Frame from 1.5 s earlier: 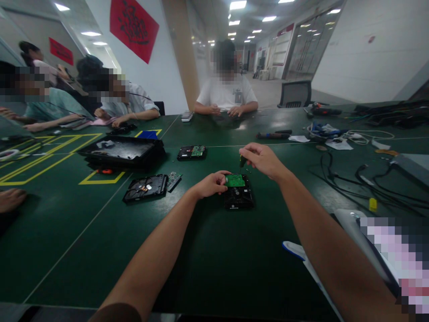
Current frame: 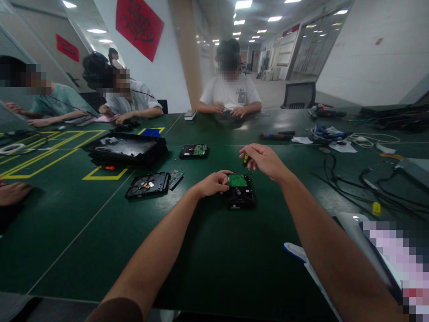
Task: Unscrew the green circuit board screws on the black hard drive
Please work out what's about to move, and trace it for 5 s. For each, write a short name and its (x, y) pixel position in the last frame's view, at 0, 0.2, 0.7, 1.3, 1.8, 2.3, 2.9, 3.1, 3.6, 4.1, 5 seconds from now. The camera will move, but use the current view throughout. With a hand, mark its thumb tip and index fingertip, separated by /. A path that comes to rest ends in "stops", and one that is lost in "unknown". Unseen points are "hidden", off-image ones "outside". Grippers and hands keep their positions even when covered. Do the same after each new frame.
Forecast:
right hand: (245, 147)/(240, 153) (245, 148)/(240, 150) (245, 147)/(240, 152) (244, 148)/(239, 153) (242, 152)/(243, 155) (241, 153)/(241, 156) (240, 154)/(237, 156) (240, 155)/(244, 156) (241, 152)/(241, 155) (242, 150)/(239, 153) (244, 148)/(243, 155)

